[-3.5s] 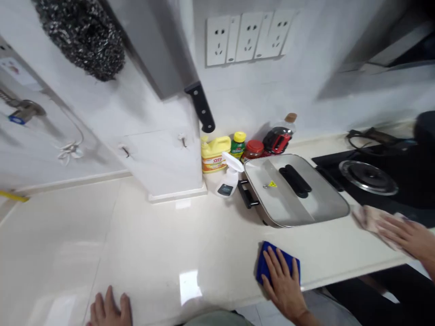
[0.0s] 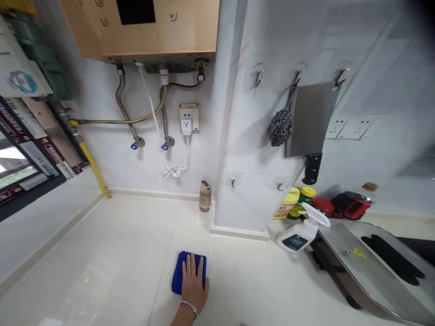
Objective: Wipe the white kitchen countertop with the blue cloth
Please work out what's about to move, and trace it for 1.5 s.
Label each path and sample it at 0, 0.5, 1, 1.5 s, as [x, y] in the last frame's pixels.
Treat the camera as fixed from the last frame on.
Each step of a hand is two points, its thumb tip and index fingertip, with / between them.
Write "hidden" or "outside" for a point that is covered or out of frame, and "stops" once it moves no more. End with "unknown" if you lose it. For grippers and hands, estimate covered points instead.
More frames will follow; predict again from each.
blue cloth: [188, 273] [181, 247] [182, 223] [182, 223]
left hand: [203, 279]/[202, 260] [193, 251]/[194, 235] [224, 266]/[221, 244] [313, 324]/[303, 274]

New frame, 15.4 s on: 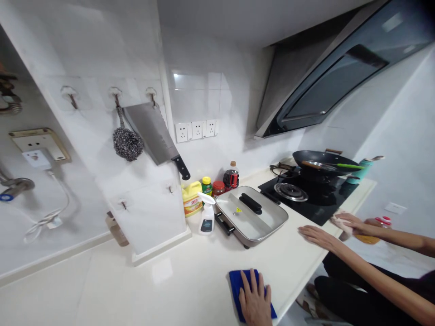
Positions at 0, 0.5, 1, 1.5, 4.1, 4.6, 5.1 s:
blue cloth: [250, 295] [243, 288] [194, 260] [158, 278] [80, 297] [96, 262] [84, 311]
right hand: [244, 291]/[243, 274] [234, 283]/[236, 266] [188, 259]/[190, 245] [145, 282]/[153, 262] unknown

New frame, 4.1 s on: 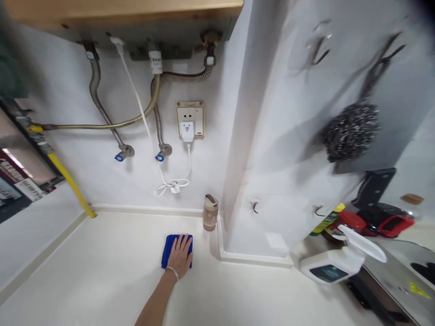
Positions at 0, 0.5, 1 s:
blue cloth: [177, 251] [186, 226] [181, 267]
left hand: [191, 253]/[192, 237] [197, 228]/[198, 217] [196, 272]/[197, 253]

